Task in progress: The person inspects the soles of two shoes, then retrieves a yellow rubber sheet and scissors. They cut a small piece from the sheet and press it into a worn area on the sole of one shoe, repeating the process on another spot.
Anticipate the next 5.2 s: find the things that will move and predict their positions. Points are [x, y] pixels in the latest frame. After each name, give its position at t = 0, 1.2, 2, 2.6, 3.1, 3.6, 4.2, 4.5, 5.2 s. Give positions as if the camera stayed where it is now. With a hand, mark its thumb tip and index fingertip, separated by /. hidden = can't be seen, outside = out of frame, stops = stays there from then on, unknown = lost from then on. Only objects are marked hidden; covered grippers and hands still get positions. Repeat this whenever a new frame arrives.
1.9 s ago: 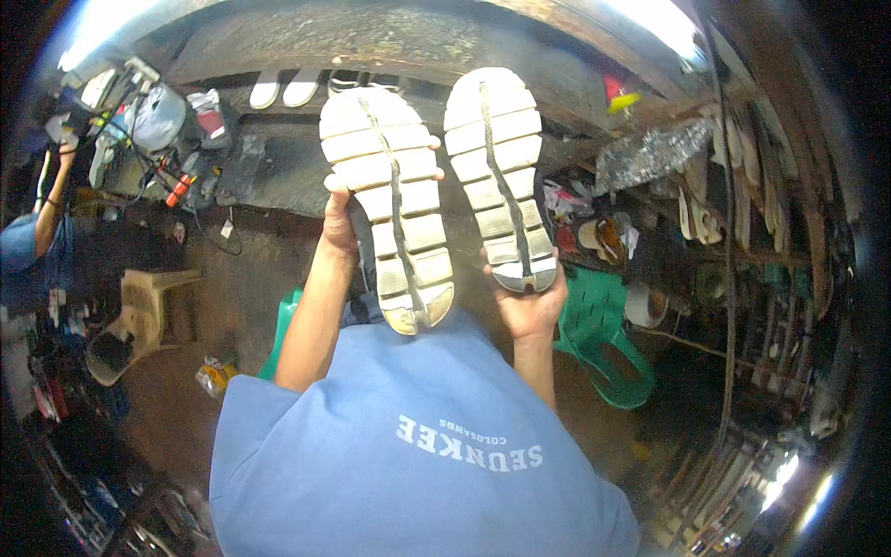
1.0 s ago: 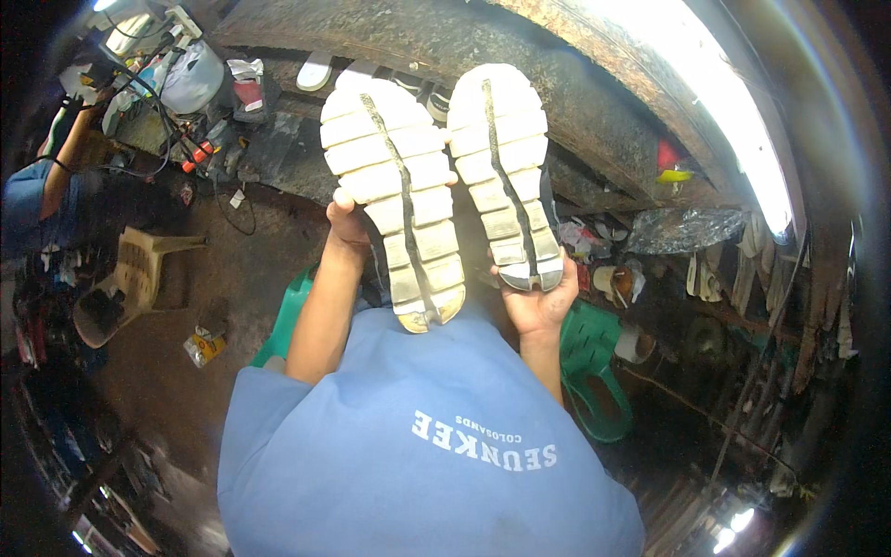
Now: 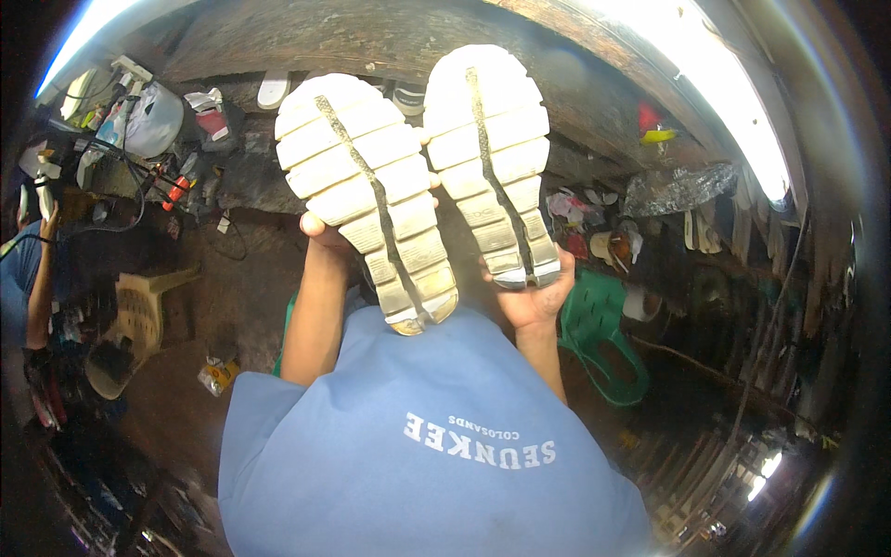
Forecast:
black sneaker with white sole, yellowed heel: [368, 198] [371, 190] [362, 175] [366, 180] [341, 201] [342, 206] [345, 209] [346, 211] [366, 213]
black sneaker with white sole, grey heel: [491, 164] [502, 158] [513, 157] [506, 158] [520, 173] [518, 175] [512, 179] [513, 169] [554, 84]
left hand: [299, 234]/[399, 131] [333, 261]/[373, 142] [386, 271]/[376, 156] [399, 244]/[360, 123] [258, 181]/[328, 110] [254, 177]/[337, 111] [249, 175]/[345, 113] [249, 178]/[343, 109] [259, 198]/[332, 121]
right hand: [562, 245]/[523, 219] [569, 247]/[528, 220] [577, 251]/[541, 215] [576, 252]/[536, 216] [563, 229]/[524, 198] [560, 226]/[520, 195] [568, 223]/[520, 197] [573, 214]/[526, 190] [548, 103]/[586, 98]

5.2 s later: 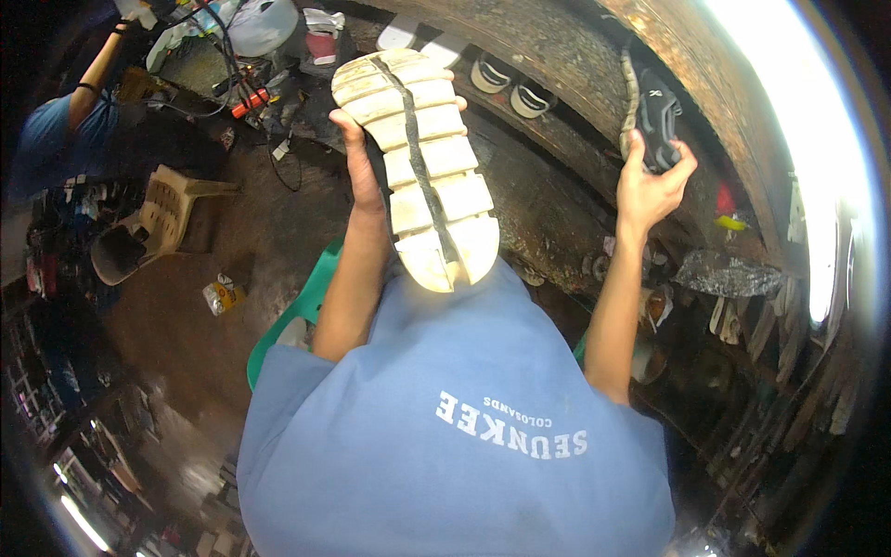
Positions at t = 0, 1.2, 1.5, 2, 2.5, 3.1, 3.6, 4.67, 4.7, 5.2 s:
black sneaker with white sole, yellowed heel: [422, 167] [410, 137] [405, 148] [384, 167] [390, 166] [389, 167] [396, 176] [411, 190] stops
black sneaker with white sole, grey heel: [653, 114] [622, 78] stops
left hand: [319, 114]/[420, 67] [316, 126]/[419, 52] [308, 147]/[412, 55] [274, 175]/[373, 69] [287, 156]/[394, 72] [295, 160]/[393, 78] [295, 154]/[391, 78] [285, 147]/[411, 84] [285, 148]/[412, 85] [287, 143]/[419, 85]
right hand: [637, 132]/[674, 142] [486, 238]/[506, 201] [500, 251]/[513, 205] [487, 278]/[492, 217] [484, 270]/[496, 211] [468, 282]/[497, 215] [491, 278]/[495, 209] [467, 320]/[502, 227] [466, 320]/[502, 228] [468, 321]/[506, 233]

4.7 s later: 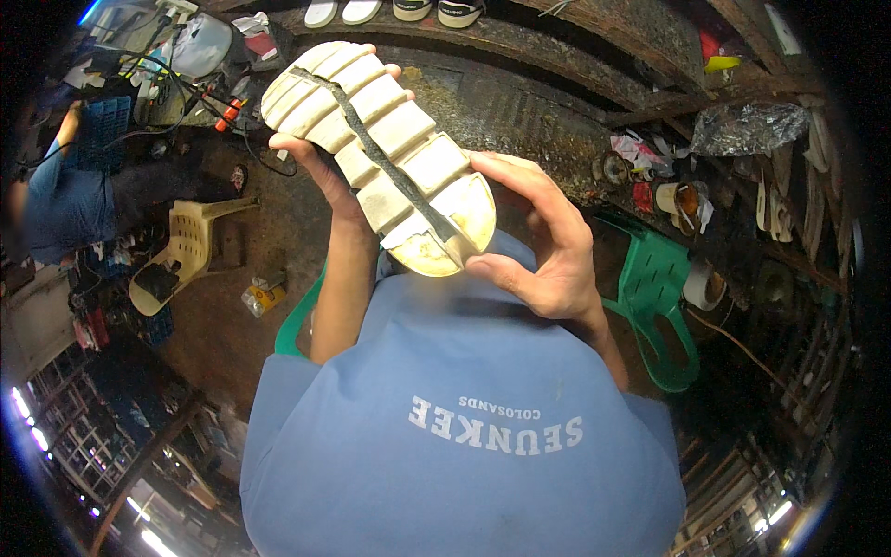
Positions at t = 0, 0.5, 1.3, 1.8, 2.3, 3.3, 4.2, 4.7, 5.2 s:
black sneaker with white sole, yellowed heel: [380, 157] [382, 158] [361, 153] [353, 150] [349, 148] [337, 157] [348, 150] [359, 149] [366, 147]
left hand: [257, 162]/[357, 60] [256, 157]/[363, 58] [250, 170]/[341, 68] [246, 184]/[323, 66] [315, 224]/[363, 68] unknown
right hand: [473, 270]/[480, 164] [476, 270]/[486, 167] [491, 250]/[492, 161] [490, 245]/[488, 159] [480, 202]/[479, 167] [437, 239]/[447, 132] [399, 238]/[410, 118] [496, 146]/[511, 119] [539, 152]/[550, 152]

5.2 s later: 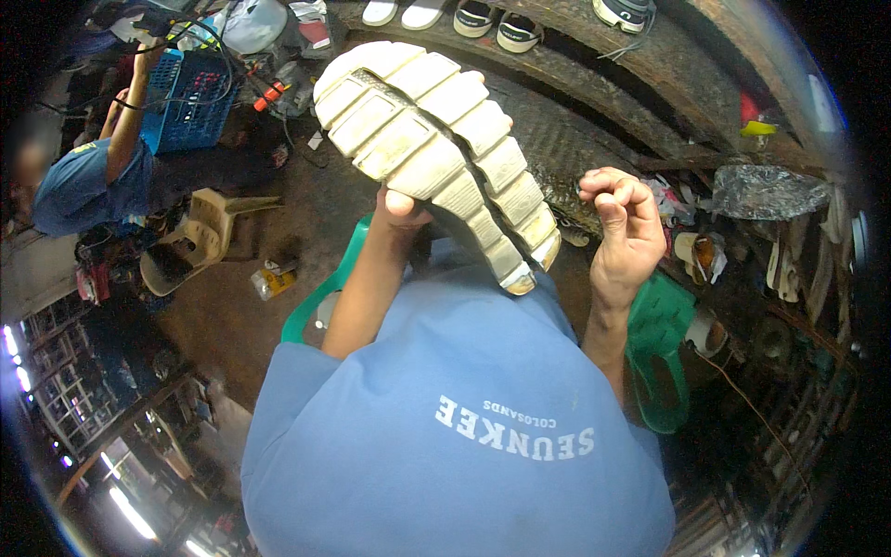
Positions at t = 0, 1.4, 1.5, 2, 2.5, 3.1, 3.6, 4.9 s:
black sneaker with white sole, yellowed heel: [437, 156] [431, 157] [429, 157] [433, 157] [439, 159] [434, 161] [435, 158] [417, 134]
left hand: [386, 205]/[449, 99] [387, 216]/[439, 98] [386, 217]/[439, 99] [400, 218]/[445, 100] [414, 226]/[450, 105] [422, 226]/[448, 107] [431, 225]/[450, 105] [470, 194]/[396, 77]
right hand: [596, 193]/[605, 195] [596, 200]/[592, 206] [602, 200]/[591, 205] [588, 197]/[586, 208] [574, 204]/[573, 201] [570, 206]/[587, 209] [577, 196]/[577, 187] [557, 191]/[557, 191]

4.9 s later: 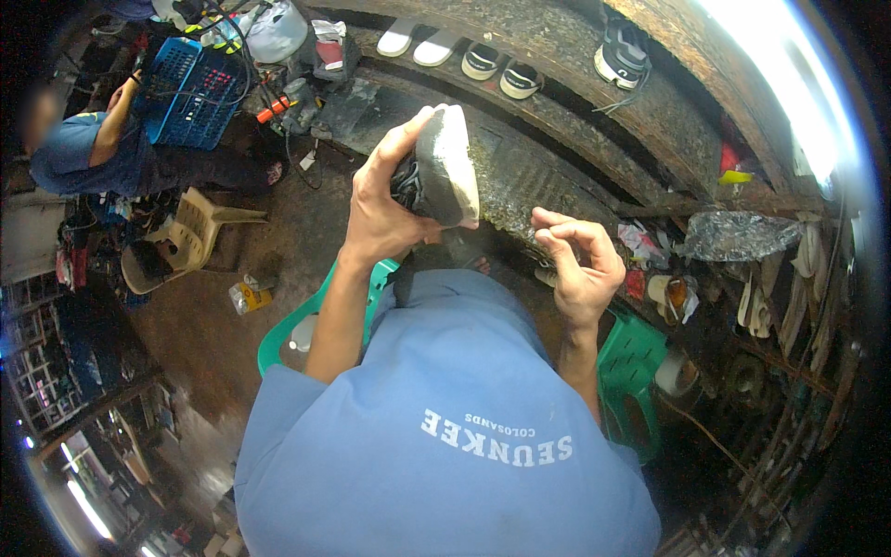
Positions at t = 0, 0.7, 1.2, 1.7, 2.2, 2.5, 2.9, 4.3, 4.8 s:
black sneaker with white sole, yellowed heel: [439, 167] [446, 172] [406, 154] [482, 96] [519, 37] [523, 22] [543, 21] stops
left hand: [472, 227]/[424, 111] [444, 211]/[443, 128] [454, 222]/[376, 119] [478, 69]/[445, 39] [499, 50]/[485, 4] [529, 51]/outside [620, 415]/[721, 335] [785, 437]/[794, 424] [684, 326]/[673, 308]
right hand: [550, 230]/[550, 230] [556, 232]/[562, 241] [538, 225]/[536, 220] [479, 195]/[498, 151] [491, 45]/[459, 71] [542, 183]/[538, 180] [608, 524]/[661, 491] [616, 436]/[620, 439] [675, 350]/[688, 343]

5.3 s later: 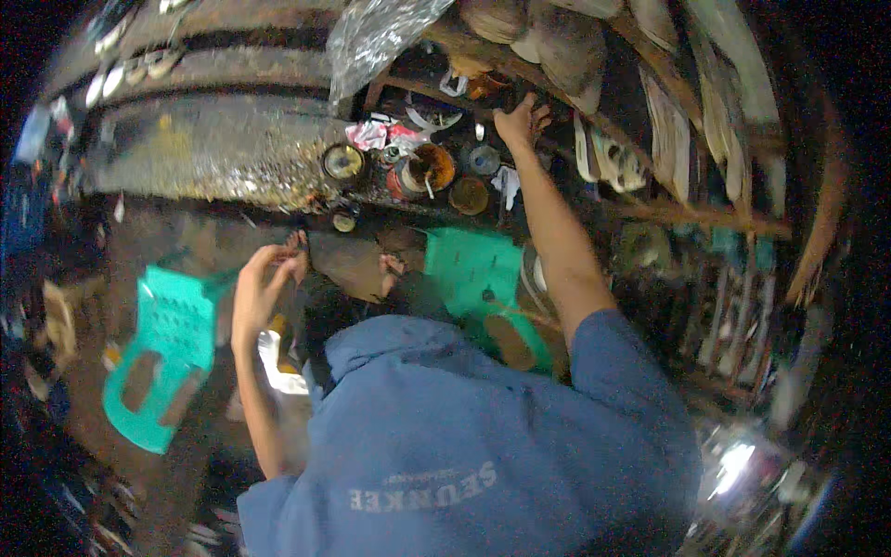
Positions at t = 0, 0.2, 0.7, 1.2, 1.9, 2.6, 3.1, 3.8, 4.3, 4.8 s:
yellow rubber sheet: hidden hidden hidden hidden hidden hidden [551, 88] [323, 325] [337, 397] [344, 323]
left hand: [292, 265]/[289, 256] [296, 318]/[305, 314] [320, 369]/[325, 368] [344, 430]/[348, 429] [346, 419]/[346, 415] [348, 410]/[348, 408] [395, 284]/[394, 277] [315, 324]/[316, 320] [332, 397]/[330, 394] [326, 329]/[327, 315]
right hand: [491, 107]/[535, 94] [510, 98]/[541, 92] [529, 95]/[546, 91] [500, 57]/[515, 55] [508, 55]/[526, 51] [510, 58]/[531, 52] [544, 105]/[572, 104] [528, 70]/[540, 65] [522, 57]/[531, 54] [545, 75]/[552, 74]

